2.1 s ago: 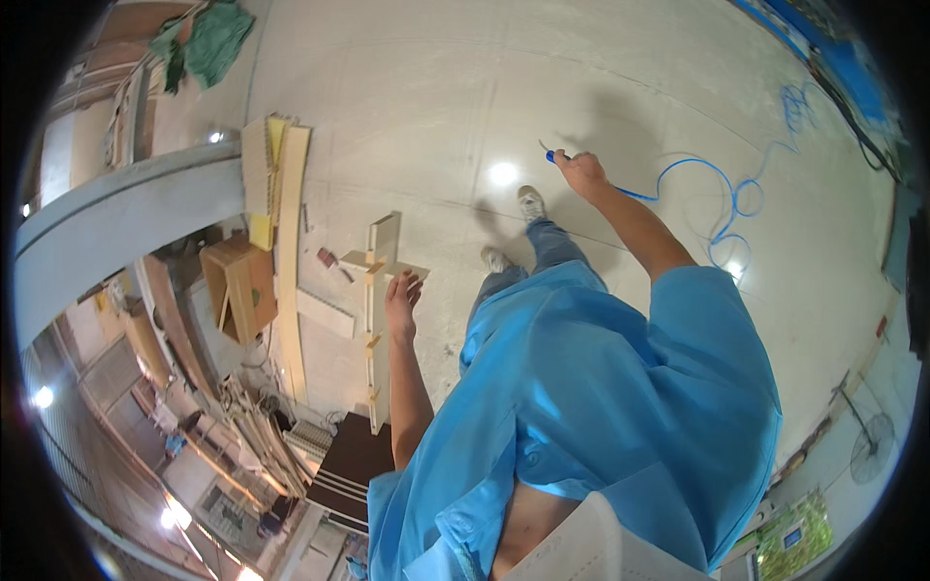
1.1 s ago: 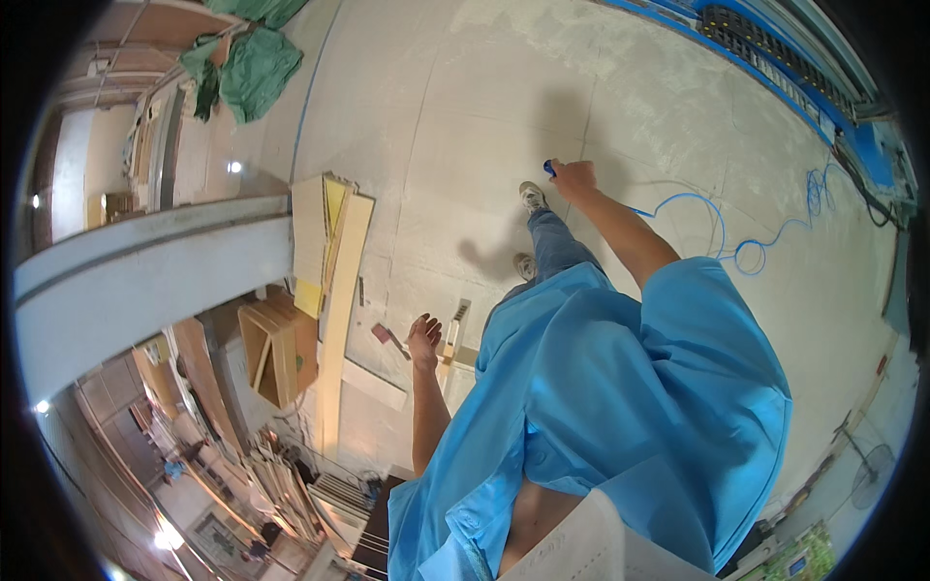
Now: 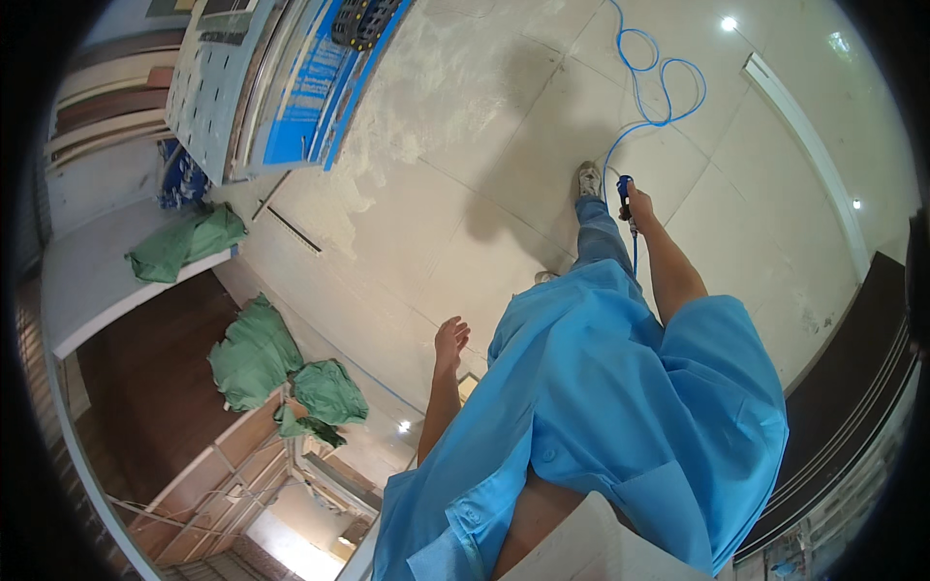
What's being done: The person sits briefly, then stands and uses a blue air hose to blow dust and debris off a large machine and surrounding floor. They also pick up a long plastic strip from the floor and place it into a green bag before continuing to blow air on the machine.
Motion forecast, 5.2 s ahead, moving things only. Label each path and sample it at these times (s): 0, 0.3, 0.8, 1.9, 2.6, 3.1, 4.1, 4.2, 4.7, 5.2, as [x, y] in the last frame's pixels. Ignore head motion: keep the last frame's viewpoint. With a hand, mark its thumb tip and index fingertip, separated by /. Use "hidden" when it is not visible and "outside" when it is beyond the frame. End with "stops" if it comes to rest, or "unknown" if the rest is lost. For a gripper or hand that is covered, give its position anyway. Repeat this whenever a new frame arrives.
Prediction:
blue air blow gun: [623, 190] [642, 150] [650, 126] [709, 13] outside outside hidden hidden hidden hidden
long blue air hose: [647, 122] [658, 110] [662, 98] [700, 16] outside outside hidden hidden hidden hidden
left hand: [453, 318]/[461, 316] [462, 210]/[470, 211] [458, 179]/[464, 187] outside outside unknown
right hand: [629, 178]/[622, 191] [649, 141]/[640, 157] [657, 114]/[649, 133] [716, 9]/[704, 18] outside outside unknown

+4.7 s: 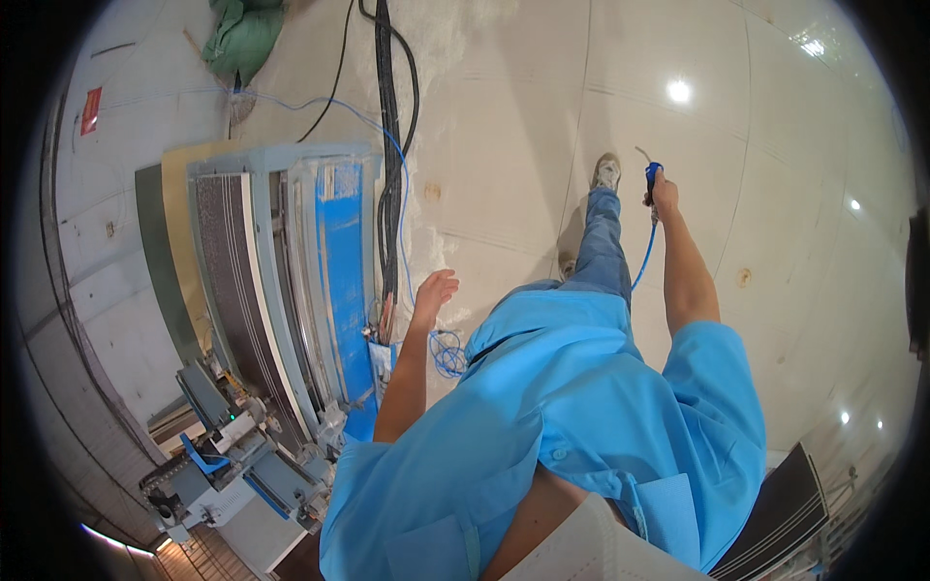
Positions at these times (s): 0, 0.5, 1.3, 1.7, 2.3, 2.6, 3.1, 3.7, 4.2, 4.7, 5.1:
blue air blow gun: [652, 174] [687, 96] outside outside outside [718, 31] [716, 102] [691, 231] [418, 179] [369, 219] [281, 155]
long blue air hose: [644, 266] [681, 183] [675, 59] [685, 21] [703, 25] [578, 227] [647, 257] [619, 251] [480, 249] [430, 229] [341, 165]
left hand: [446, 276]/[454, 274] [472, 183]/[482, 187] [439, 1]/[445, 10] outside [551, 11]/[556, 17] [636, 138]/[633, 146] [690, 175]/[685, 190] [665, 216]/[668, 229] [394, 189]/[405, 182] [346, 224]/[355, 219] [335, 172]/[356, 163]
right hand: [656, 167]/[646, 188] [686, 84]/[684, 107] outside/[672, 4] outside outside [715, 40]/[719, 50] [690, 29]/[699, 39] [693, 22]/[691, 15] [430, 170]/[419, 167] [373, 206]/[394, 206] [286, 151]/[294, 166]

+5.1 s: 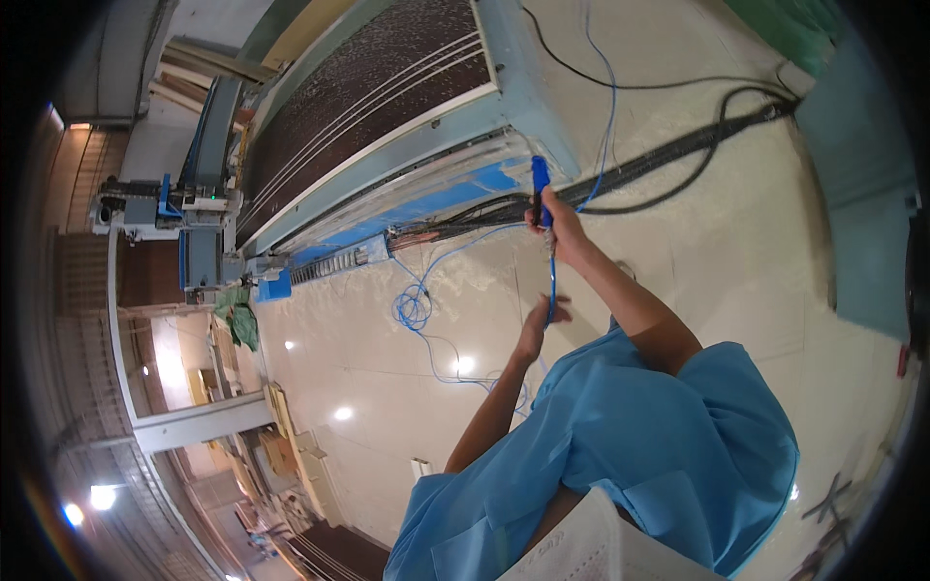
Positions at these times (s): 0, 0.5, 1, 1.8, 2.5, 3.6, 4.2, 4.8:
blue air blow gun: [541, 179] [511, 120] [496, 73] [479, 33] [438, 71] [358, 145] [349, 113] [360, 90]
long blue air hose: [552, 302] [539, 279] [454, 224] [420, 159] [451, 178] [404, 201] [346, 227] [324, 195]
left hand: [542, 296]/[559, 299] [515, 399]/[511, 402] [441, 329]/[449, 338] [393, 255]/[399, 262] [397, 272]/[402, 273] [378, 297]/[388, 304] [355, 311]/[363, 317] [315, 279]/[322, 285]
right hand: [549, 191]/[532, 208] [524, 114]/[513, 137] [511, 70]/[492, 86] [488, 32]/[469, 43] [447, 66]/[444, 84] [360, 134]/[368, 145] [353, 109]/[347, 123] [364, 88]/[354, 98]

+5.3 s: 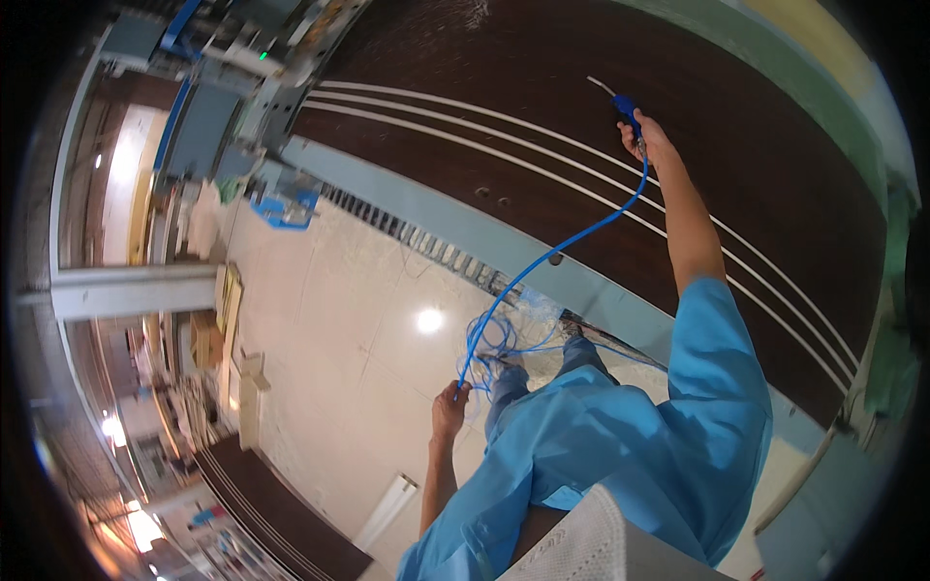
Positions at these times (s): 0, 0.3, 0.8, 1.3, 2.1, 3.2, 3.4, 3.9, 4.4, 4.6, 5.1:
blue air blow gun: [626, 112] [536, 164] [533, 95] [489, 73] [616, 130] [468, 246] [445, 301] [505, 463] [617, 459] [613, 462] [476, 408]
long blue air hose: [539, 260] [565, 317] [441, 226] [393, 193] [478, 249] [470, 400] [478, 434] [534, 497] [526, 524] [528, 528] [445, 517]
left hand: [466, 385]/[467, 389] [451, 394]/[454, 398] [415, 349]/[420, 357] [367, 322]/[374, 330] [401, 345]/[404, 350] [448, 469]/[452, 470] [458, 489]/[461, 488] [456, 486]/[461, 486] [444, 502]/[447, 498] [450, 501]/[454, 497] [372, 491]/[379, 486]
right hand: [637, 111]/[623, 127] [551, 151]/[558, 175] [544, 94]/[525, 107] [494, 72]/[472, 78] [627, 132]/[599, 137] [478, 238]/[471, 261] [453, 296]/[453, 317] [507, 459]/[524, 464] [626, 460]/[602, 464] [624, 463]/[598, 467] [479, 418]/[478, 417]

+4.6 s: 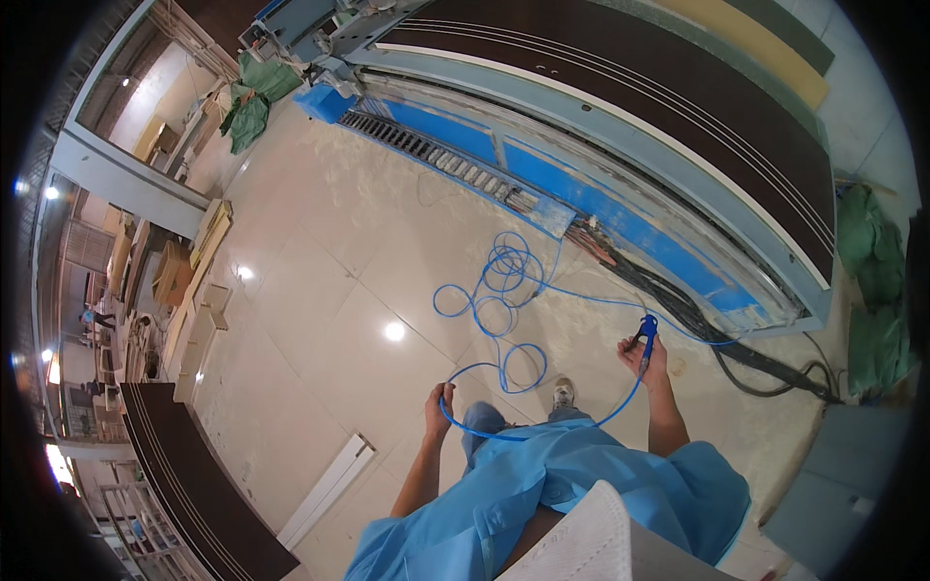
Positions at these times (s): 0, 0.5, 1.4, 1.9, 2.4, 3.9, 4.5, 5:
blue air blow gun: [648, 328] [525, 227] [376, 69] [340, 36] [357, 24] [315, 68] [330, 43] [367, 22]
long blue air hose: [552, 434] [446, 408] [288, 195] [271, 163] [277, 126] [263, 85] [304, 63] [325, 55]
left hand: [447, 386]/[449, 388] [341, 356]/[351, 355] [249, 266]/[253, 270] [237, 203]/[239, 202] [235, 165]/[237, 164] [236, 86]/[236, 91] [263, 69]/[260, 73] [281, 59]/[279, 62]
right hand: [659, 331]/[632, 335] [510, 237]/[503, 254] [331, 79]/[334, 95] [303, 49]/[319, 50] [331, 28]/[343, 36] [310, 68]/[304, 66] [344, 49]/[341, 48] [380, 28]/[375, 27]

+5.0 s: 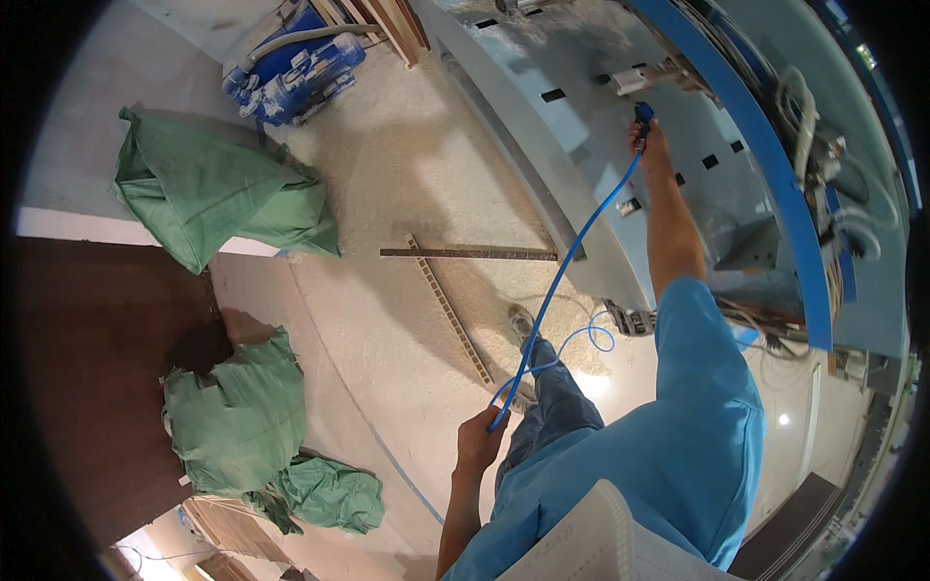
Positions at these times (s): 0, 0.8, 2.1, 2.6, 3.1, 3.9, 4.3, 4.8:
blue air blow gun: [644, 118] [605, 68] [563, 350] [630, 307] [474, 196] [358, 373] stops
long blue air hose: [559, 272] [547, 214] [431, 409] [466, 407] [446, 340] [456, 355] stops
long cream ribbed plastic strip: [449, 311] [449, 311] [449, 311] [449, 311] [449, 311] [449, 311] [454, 296] [487, 399]
long dark-edged ribbed plastic strip: [471, 253] [471, 253] [471, 253] [471, 253] [471, 253] [471, 253] [402, 254] [408, 303]
left hand: [505, 415]/[501, 424] [516, 339]/[509, 351] [352, 494]/[353, 493] [355, 482]/[354, 479] [353, 403]/[359, 394] [375, 374]/[374, 378] [404, 258]/[402, 239] [364, 336]/[362, 330]
right hand: [654, 117]/[630, 120] [617, 67]/[596, 72] [561, 374]/[533, 388] [636, 329]/[598, 325] [442, 221]/[426, 229] [455, 309]/[465, 308] [470, 352]/[482, 342] [486, 452]/[497, 451]

